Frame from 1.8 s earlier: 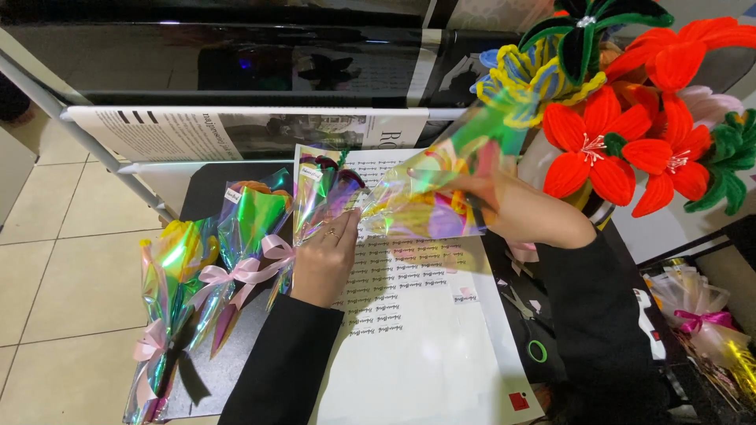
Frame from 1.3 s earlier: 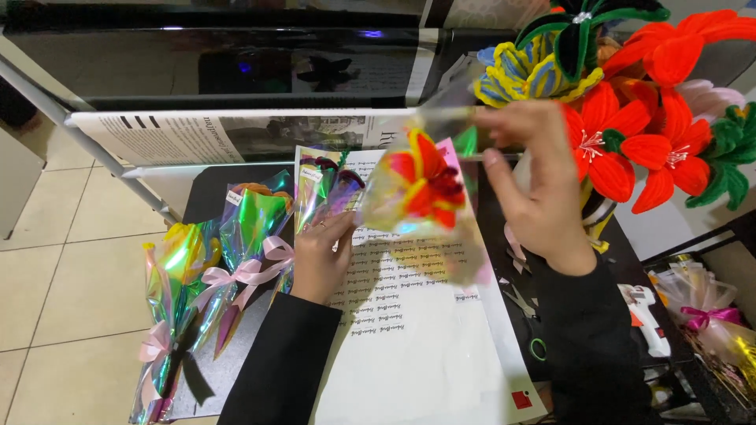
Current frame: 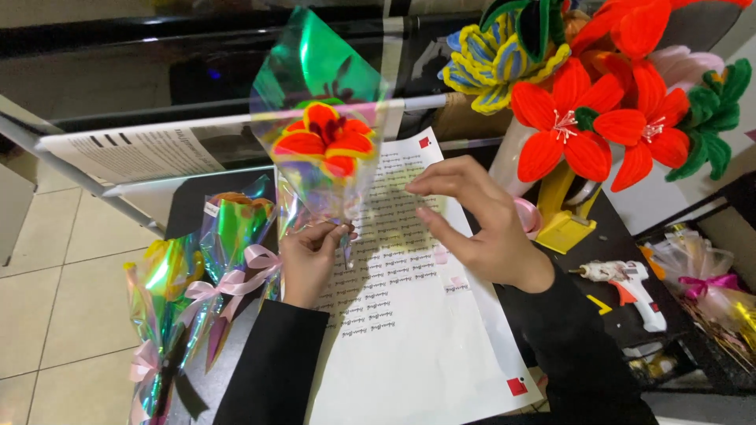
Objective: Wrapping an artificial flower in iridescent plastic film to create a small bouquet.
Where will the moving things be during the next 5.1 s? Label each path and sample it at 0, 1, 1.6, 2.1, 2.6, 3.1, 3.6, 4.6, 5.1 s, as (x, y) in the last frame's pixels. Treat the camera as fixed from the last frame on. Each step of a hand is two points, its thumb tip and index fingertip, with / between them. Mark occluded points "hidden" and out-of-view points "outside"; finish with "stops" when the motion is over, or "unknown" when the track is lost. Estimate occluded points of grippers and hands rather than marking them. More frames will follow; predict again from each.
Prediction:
red and yellow pipe-cleaner flower in iridescent film: (321, 148) (293, 146) (293, 149) (297, 143) (295, 146) (297, 144) (295, 137) (325, 159) (330, 155)
left hand: (343, 227)/(350, 225) (349, 223)/(350, 222) (347, 227)/(349, 226) (349, 226)/(355, 229) (351, 230)/(358, 233) (356, 224)/(359, 231) (356, 223)/(360, 231) (377, 232)/(378, 237) (381, 236)/(380, 236)
right hand: (422, 207)/(416, 188) (597, 205)/(594, 220) (611, 208)/(600, 219) (581, 241)/(574, 252) (574, 246)/(583, 242) (571, 244)/(593, 253) (568, 261)/(586, 262) (382, 246)/(383, 240) (383, 242)/(380, 235)

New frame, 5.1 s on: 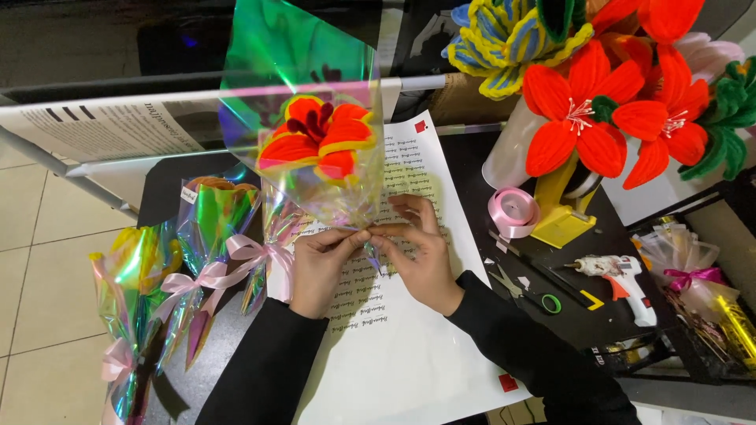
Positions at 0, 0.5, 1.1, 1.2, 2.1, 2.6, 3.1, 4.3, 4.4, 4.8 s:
red and yellow pipe-cleaner flower in iridescent film: (317, 142) (315, 161) (301, 140) (309, 143) (326, 154) (331, 154) (339, 158) (349, 154) (340, 160) (331, 177)
left hand: (371, 231)/(370, 230) (368, 232)/(365, 227) (366, 233)/(361, 229) (368, 235)/(367, 230) (383, 256)/(383, 251) (383, 261)/(377, 257) (387, 267)/(381, 255) (387, 265)/(379, 255) (386, 263)/(378, 251) (384, 251)/(378, 236)
right hand: (373, 238)/(370, 231) (374, 238)/(370, 235) (369, 244)/(373, 230) (385, 237)/(394, 216) (389, 263)/(403, 227) (381, 260)/(395, 218) (378, 273)/(395, 215) (382, 265)/(389, 208) (383, 262)/(400, 214) (393, 255)/(397, 254)

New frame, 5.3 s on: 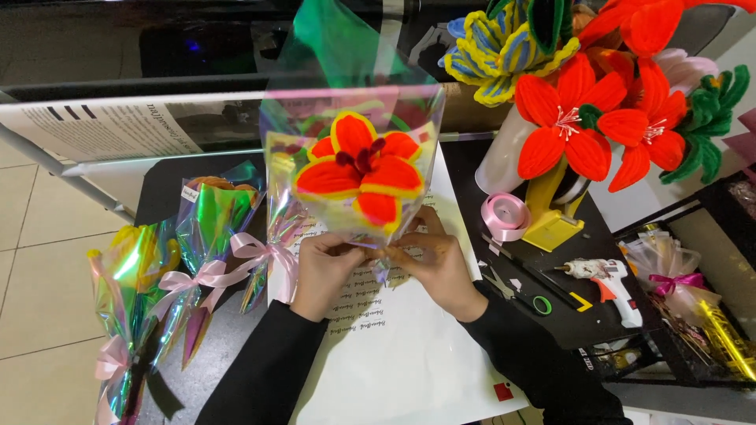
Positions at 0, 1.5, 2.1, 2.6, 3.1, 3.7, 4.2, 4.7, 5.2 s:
red and yellow pipe-cleaner flower in iridescent film: (357, 163) (366, 148) (368, 147) (358, 146) (349, 154) (343, 169) (329, 177) (351, 149) (378, 128)
left hand: (382, 248)/(376, 242) (384, 246)/(384, 240) (381, 248)/(388, 239) (397, 254)/(395, 243) (382, 245)/(382, 236) (378, 248)/(377, 228) (377, 238)/(370, 217) (384, 240)/(391, 237) (359, 228)/(368, 222)
right hand: (384, 251)/(386, 254) (391, 246)/(393, 243) (393, 243)/(398, 246) (396, 243)/(401, 245) (387, 239)/(385, 239) (389, 240)/(388, 243) (385, 245)/(385, 248) (391, 239)/(391, 241) (391, 234)/(390, 226)

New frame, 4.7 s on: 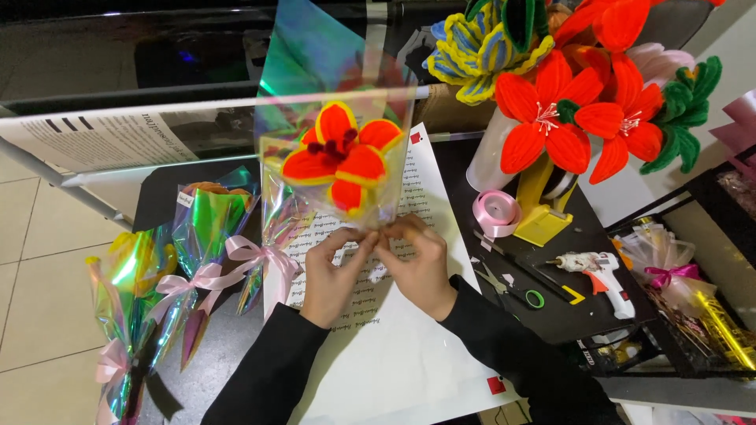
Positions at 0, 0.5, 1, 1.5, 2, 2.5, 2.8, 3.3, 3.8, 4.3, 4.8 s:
red and yellow pipe-cleaner flower in iridescent film: (338, 151) (364, 130) (355, 132) (353, 136) (336, 146) (332, 147) (355, 141) (354, 141) (366, 140) (386, 143) (402, 148)
left hand: (373, 239)/(380, 236) (348, 227)/(357, 222) (369, 234)/(373, 229) (367, 236)/(368, 235) (374, 248)/(370, 247) (379, 249)/(375, 230) (373, 238)/(369, 233) (367, 230)/(362, 224) (365, 233)/(367, 230) (375, 242)/(372, 241) (374, 246)/(374, 244)
right hand: (380, 238)/(380, 240) (380, 233)/(379, 225) (381, 241)/(382, 234) (384, 245)/(384, 238) (379, 253)/(377, 246) (382, 247)/(378, 241) (379, 241)/(374, 232) (369, 248)/(369, 226) (377, 241)/(378, 227) (382, 248)/(385, 232) (382, 246)/(383, 234)

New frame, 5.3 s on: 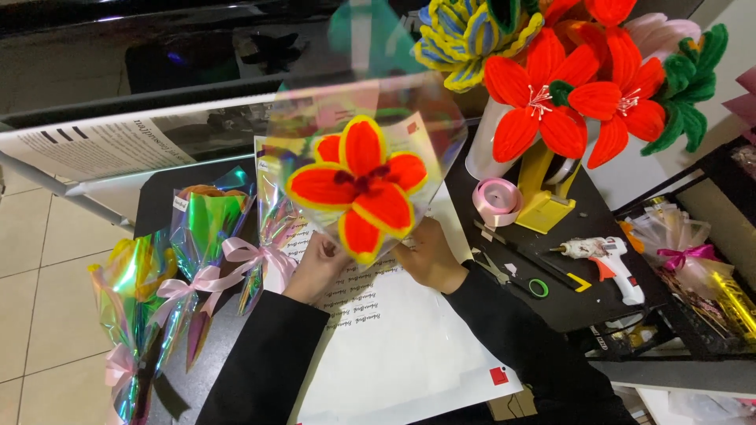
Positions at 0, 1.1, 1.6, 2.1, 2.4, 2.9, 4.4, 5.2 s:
red and yellow pipe-cleaner flower in iridescent film: (360, 175) (293, 164) (304, 175) (332, 144) (333, 152) (340, 130) (300, 146) (282, 153)
left hand: (371, 242)/(375, 233) (357, 227)/(361, 211) (357, 232)/(338, 198) (364, 227)/(355, 223) (361, 229)/(356, 231) (363, 225)/(361, 221) (363, 225)/(362, 219) (358, 221)/(362, 222)
right hand: (378, 236)/(371, 227) (360, 233)/(357, 232) (365, 233)/(362, 236) (370, 232)/(363, 231) (370, 233)/(364, 229) (372, 235)/(367, 222) (369, 229)/(364, 227) (363, 232)/(363, 218)

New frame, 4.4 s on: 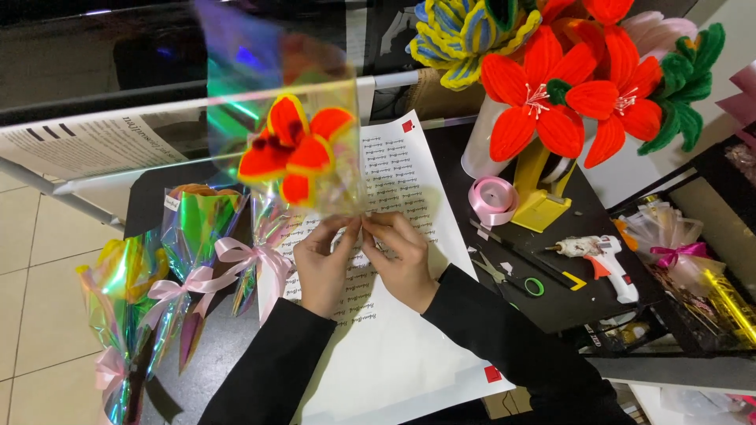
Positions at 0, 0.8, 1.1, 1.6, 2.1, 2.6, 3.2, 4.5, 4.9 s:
red and yellow pipe-cleaner flower in iridescent film: (295, 144) (276, 152) (280, 149) (271, 158) (259, 165) (290, 134) (287, 140) (320, 134) (267, 122)
left hand: (360, 225)/(358, 219) (354, 220)/(358, 221) (355, 219)/(363, 217) (356, 221)/(361, 220) (362, 221)/(363, 225) (353, 217)/(355, 212) (336, 227)/(346, 225) (351, 226)/(352, 229) (311, 210)/(312, 214)

